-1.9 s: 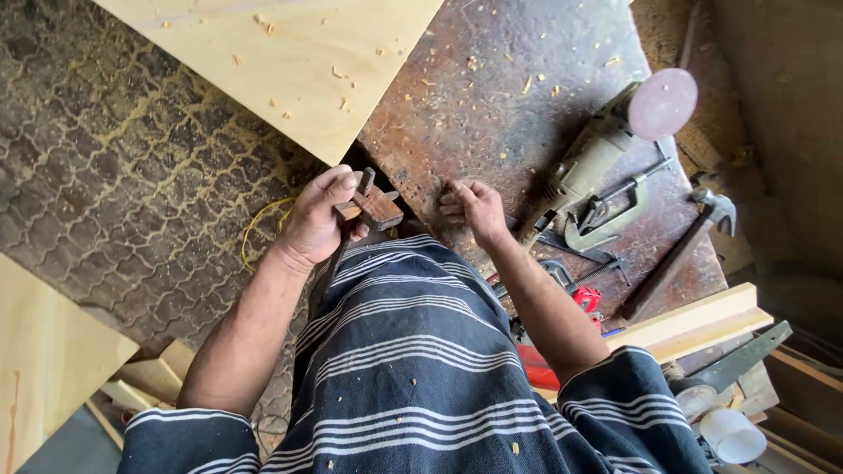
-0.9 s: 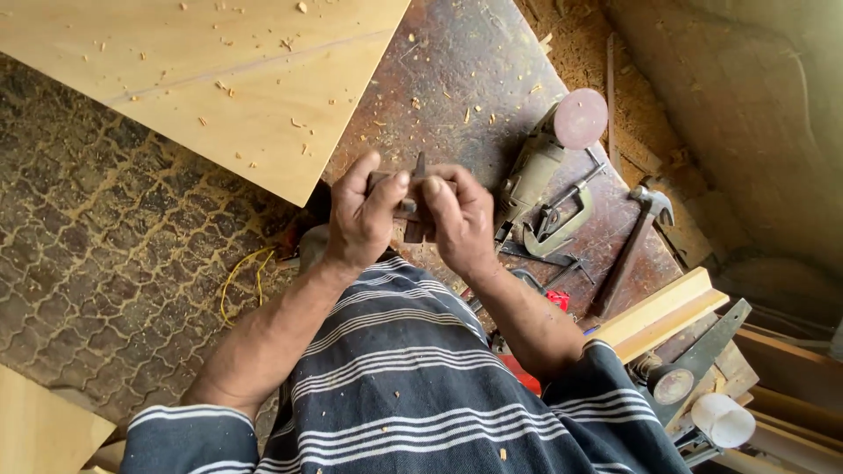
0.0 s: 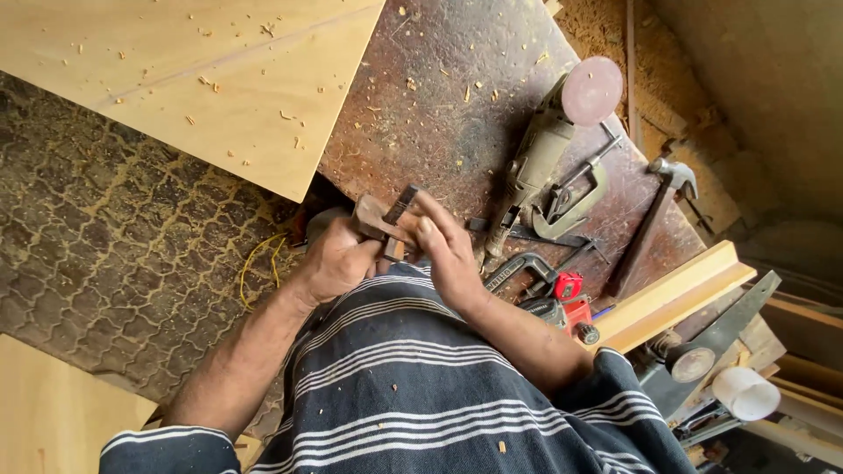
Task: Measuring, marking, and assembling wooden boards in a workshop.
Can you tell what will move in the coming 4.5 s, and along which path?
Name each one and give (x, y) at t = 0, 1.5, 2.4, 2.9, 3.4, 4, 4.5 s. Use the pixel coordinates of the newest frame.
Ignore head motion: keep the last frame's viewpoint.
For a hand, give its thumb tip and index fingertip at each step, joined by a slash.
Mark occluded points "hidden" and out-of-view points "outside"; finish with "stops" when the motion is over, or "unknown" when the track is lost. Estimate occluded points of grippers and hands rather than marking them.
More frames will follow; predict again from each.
wooden marking gauge with long beam: (390, 228) (346, 194) (394, 215) (381, 228) (375, 194) (397, 207) (395, 213)
left hand: (385, 241)/(398, 247) (358, 196)/(365, 211) (395, 225)/(392, 249) (382, 242)/(382, 256) (386, 204)/(388, 204) (388, 214)/(395, 220) (392, 225)/(401, 231)
right hand: (422, 224)/(414, 195) (435, 183)/(444, 162) (434, 192)/(444, 170) (399, 245)/(400, 221) (411, 235)/(416, 209) (425, 236)/(428, 218) (413, 232)/(415, 203)

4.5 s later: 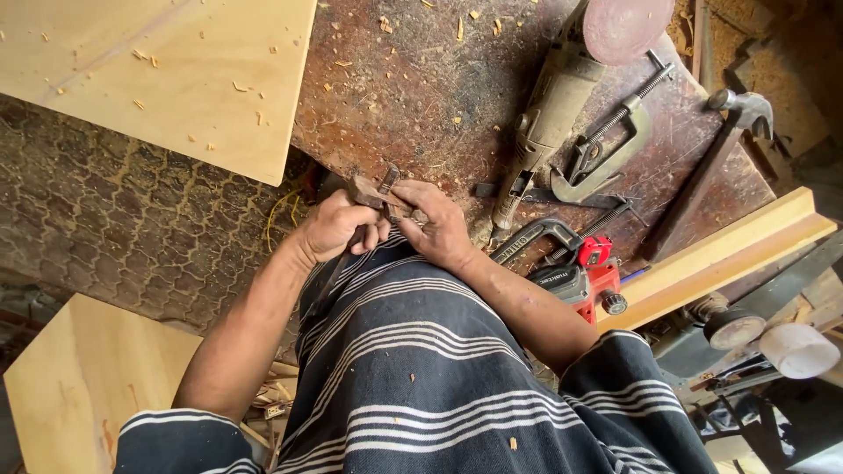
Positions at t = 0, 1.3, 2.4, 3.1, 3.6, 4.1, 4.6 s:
left hand: (376, 214)/(387, 220) (386, 211)/(388, 238) (376, 208)/(378, 229) stops

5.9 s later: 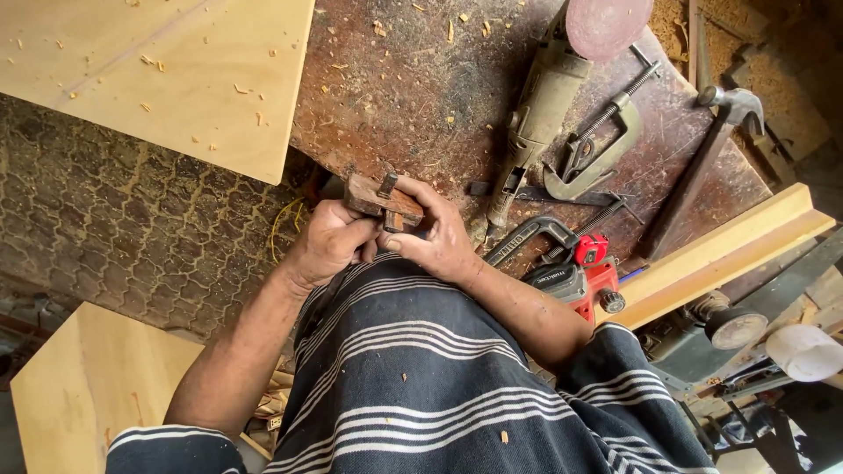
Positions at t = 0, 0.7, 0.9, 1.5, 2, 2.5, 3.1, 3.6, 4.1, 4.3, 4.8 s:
wooden marking gauge with long beam: (381, 201) (380, 201) (381, 197) (355, 219) (371, 174) (359, 205) (362, 206) (368, 199) (369, 194) (368, 194) (361, 193)
left hand: (377, 225)/(385, 237) (374, 225)/(385, 232) (370, 218)/(382, 207) (330, 201)/(296, 141) (332, 149)/(347, 148) (363, 216)/(366, 234) (364, 218)/(377, 228) (371, 207)/(388, 216) (370, 207)/(388, 209) (369, 206)/(385, 213) (363, 203)/(381, 203)
right hand: (387, 242)/(393, 181) (383, 239)/(388, 180) (398, 219)/(390, 179) (405, 231)/(392, 177) (410, 168)/(396, 125) (370, 253)/(376, 181) (388, 218)/(380, 183) (391, 219)/(387, 181) (392, 213)/(389, 176) (397, 217)/(387, 177) (391, 208)/(383, 173)

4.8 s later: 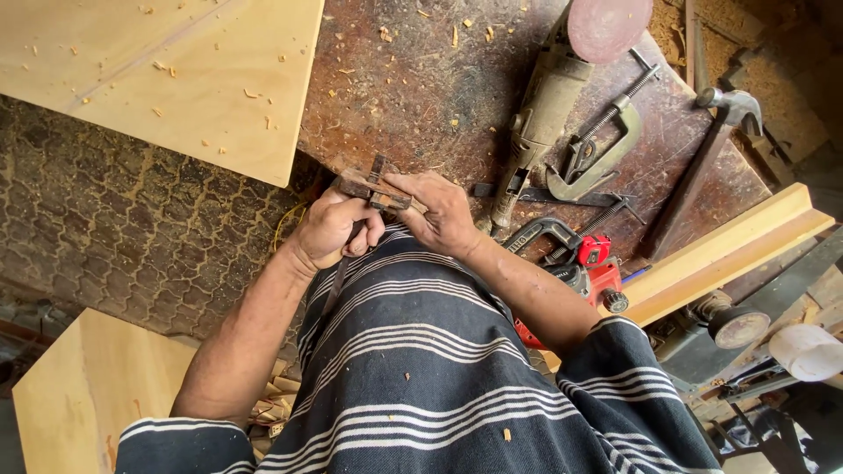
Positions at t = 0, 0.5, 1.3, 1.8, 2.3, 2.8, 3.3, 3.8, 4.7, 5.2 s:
wooden marking gauge with long beam: (371, 194) (301, 104) (374, 200) (376, 202) (147, 196) (353, 200) (329, 215) (279, 237) (238, 186) (250, 193)
left hand: (372, 203)/(390, 203) (334, 118)/(330, 119) (363, 212)/(383, 228) (371, 224)/(386, 240) (318, 147)/(323, 163) (347, 237)/(370, 252) (297, 249)/(338, 259) (266, 225)/(272, 233) (260, 166)/(246, 180) (276, 189)/(259, 194)
right hand: (400, 208)/(392, 174) (427, 200)/(431, 171) (385, 224)/(400, 182) (392, 217)/(398, 182) (439, 198)/(448, 168) (397, 223)/(411, 173) (353, 218)/(351, 191) (304, 252)/(286, 219) (272, 116)/(297, 133) (267, 165)/(256, 153)

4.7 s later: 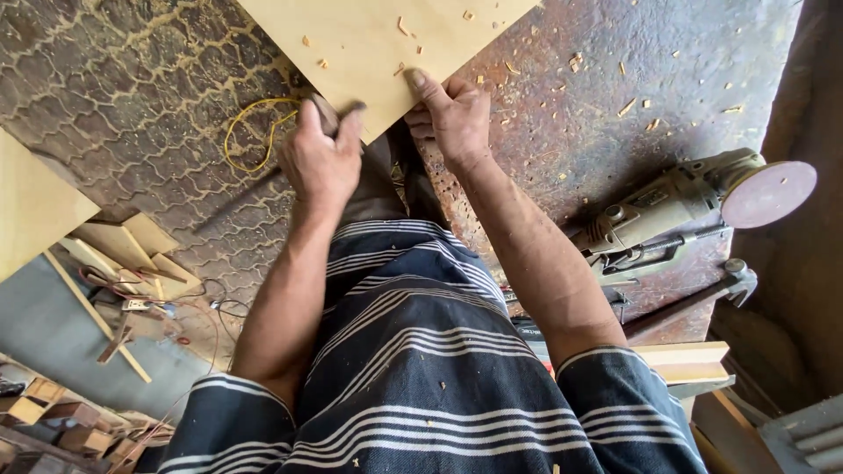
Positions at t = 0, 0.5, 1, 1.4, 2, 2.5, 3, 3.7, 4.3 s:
wooden marking gauge with long beam: (320, 121) (334, 140) (252, 45) (321, 132) outside outside outside outside outside
left hand: (359, 113)/(331, 118) (363, 150)/(339, 143) (288, 62)/(262, 51) (350, 142)/(326, 138) outside outside outside outside outside
right hand: (412, 73)/(417, 99) (376, 125)/(374, 106) (292, 34)/(294, 24) (355, 119)/(348, 103) outside outside outside outside outside

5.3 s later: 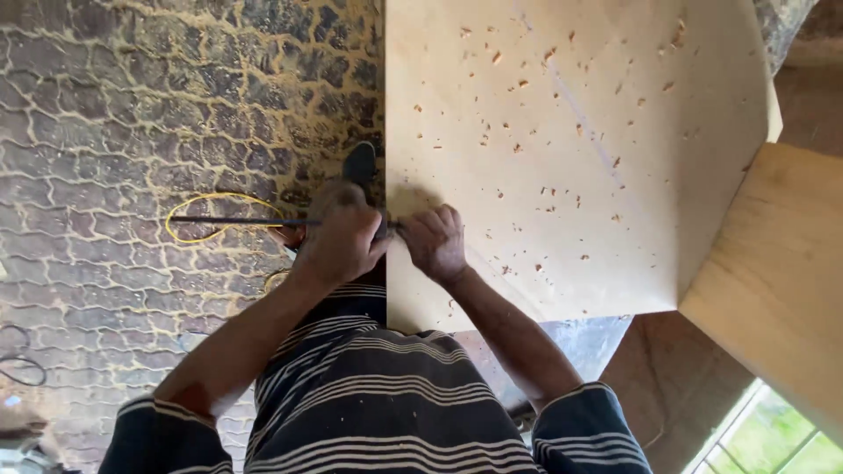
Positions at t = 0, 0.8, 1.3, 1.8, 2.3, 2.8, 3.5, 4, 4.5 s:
wooden marking gauge with long beam: (378, 224) (374, 130) (378, 170) (376, 112) (377, 35) outside outside outside outside
left hand: (393, 243)/(372, 228) (384, 147)/(371, 139) (385, 189)/(372, 176) (385, 134)/(370, 124) (388, 61)/(373, 43) outside (395, 10)/outside outside outside
right hand: (399, 231)/(402, 222) (406, 134)/(403, 130) (405, 177)/(406, 167) (403, 120)/(408, 116) (406, 39)/(414, 36) outside (414, 4)/(418, 7) outside outside

